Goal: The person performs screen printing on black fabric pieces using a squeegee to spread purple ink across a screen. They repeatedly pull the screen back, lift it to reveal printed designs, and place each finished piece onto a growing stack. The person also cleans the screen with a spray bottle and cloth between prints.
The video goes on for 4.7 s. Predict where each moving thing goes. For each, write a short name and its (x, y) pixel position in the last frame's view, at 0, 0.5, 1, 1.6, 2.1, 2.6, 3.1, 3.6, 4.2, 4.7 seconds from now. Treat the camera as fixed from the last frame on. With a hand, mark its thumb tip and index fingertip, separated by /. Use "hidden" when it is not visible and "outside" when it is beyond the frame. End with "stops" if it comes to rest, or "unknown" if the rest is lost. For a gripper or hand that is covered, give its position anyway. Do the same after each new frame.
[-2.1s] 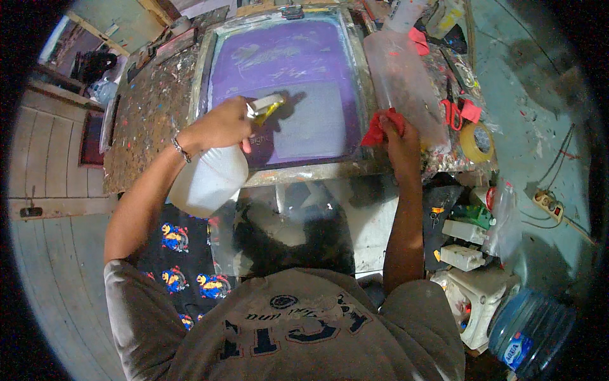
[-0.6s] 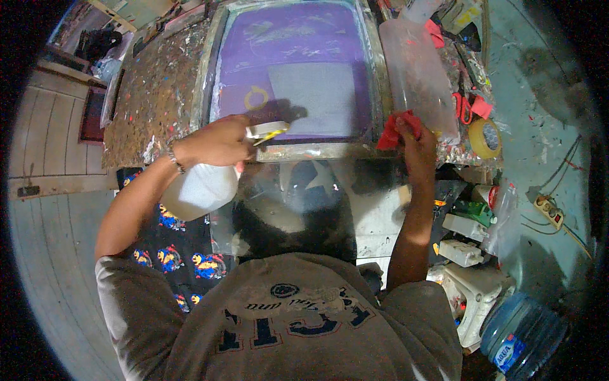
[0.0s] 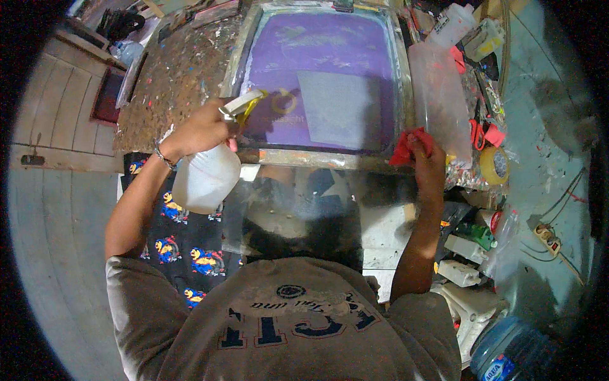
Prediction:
white spray bottle with yellow nozzle: (211, 164) (150, 98) (200, 155) (205, 175) (212, 180) (210, 189) (204, 203) (196, 214) stops
red cleaning cloth: (410, 145) (405, 107) (309, 92) (298, 112) (306, 114) (298, 121) (277, 125) (242, 147) (236, 153) (244, 157)
left hand: (232, 128)/(243, 112) (128, 73)/(135, 66) (219, 122)/(229, 106) (250, 149)/(259, 127) (250, 153)/(261, 139) (238, 165)/(256, 144) (226, 178)/(236, 164) (209, 195)/(219, 172) (211, 199)/(212, 186) (213, 201)/(214, 188)
right hand: (411, 135)/(405, 133) (404, 101)/(396, 98) (323, 87)/(313, 81) (310, 110)/(297, 94) (316, 111)/(303, 97) (308, 122)/(293, 102) (287, 126)/(272, 108) (248, 147)/(235, 131) (241, 144)/(229, 136) (252, 156)/(239, 144)

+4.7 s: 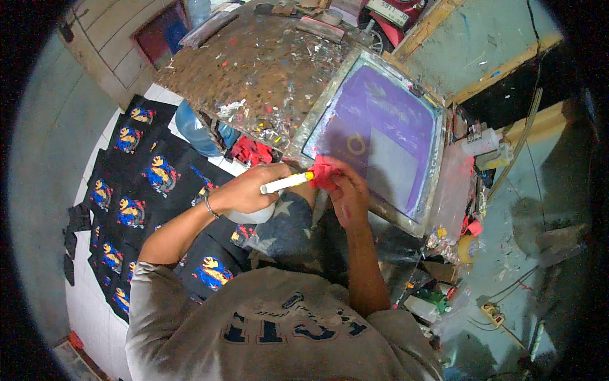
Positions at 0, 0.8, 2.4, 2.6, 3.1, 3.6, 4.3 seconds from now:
white spray bottle with yellow nozzle: (255, 204) (265, 200) (283, 77) stops
red cleaning cloth: (324, 172) (325, 181) (413, 183) (416, 157) (371, 147) (378, 157) (383, 159)
left hand: (275, 196)/(284, 185) (277, 194)/(288, 183) (331, 200)/(332, 174) (337, 199)/(335, 179) stops
right hand: (333, 175)/(325, 160) (337, 183)/(326, 165) (421, 174)/(412, 176) (409, 156)/(408, 155) (382, 162)/(374, 154) (381, 164)/(370, 152) (379, 173)/(373, 166)

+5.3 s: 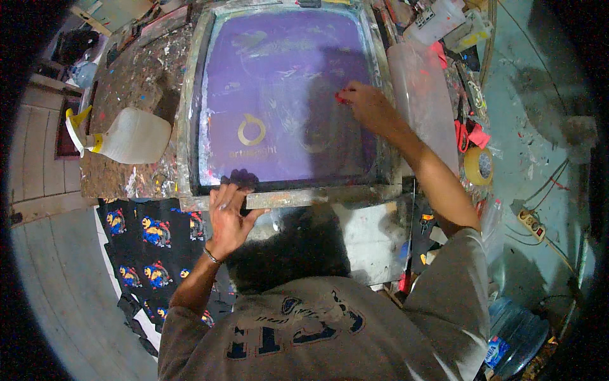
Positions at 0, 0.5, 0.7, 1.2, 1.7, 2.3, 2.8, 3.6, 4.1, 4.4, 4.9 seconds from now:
red cleaning cloth: (342, 96) (328, 87) (340, 97) (339, 140) (364, 160) (342, 173) (350, 181) (313, 128) (264, 79) (267, 81) (261, 124)
framed purple printing screen: (287, 97) (289, 93) (291, 93) (287, 95) (287, 102) (283, 112) (283, 114) (281, 96) (278, 89) (279, 90) (288, 91)
left hand: (263, 211)/(248, 193) (262, 211)/(246, 193) (264, 212)/(248, 192) (264, 212)/(247, 194) (263, 214)/(248, 194) (253, 230)/(247, 204) (252, 234)/(244, 209) (268, 211)/(250, 192) (267, 210)/(249, 190) (269, 213)/(250, 192) (264, 214)/(246, 192)
right hand: (343, 115)/(336, 110) (329, 94)/(330, 96) (329, 103)/(332, 104) (346, 131)/(345, 137) (366, 169)/(355, 171) (348, 179)/(340, 178) (357, 180)/(344, 181) (309, 142)/(310, 140) (270, 83)/(271, 83) (266, 88)/(270, 86) (267, 125)/(261, 121)

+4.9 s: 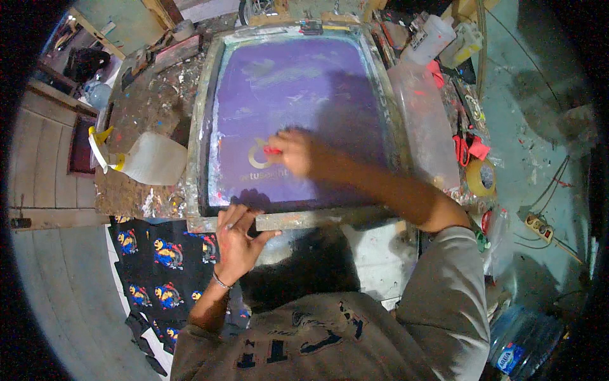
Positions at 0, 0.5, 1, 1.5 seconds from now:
red cleaning cloth: (272, 150) (344, 154) (379, 182) hidden
framed purple printing screen: (297, 120) (298, 121) (295, 125) (321, 125)
right hand: (278, 151)/(272, 148) (345, 153)/(346, 149) (386, 184)/(377, 180) (341, 191)/(336, 176)

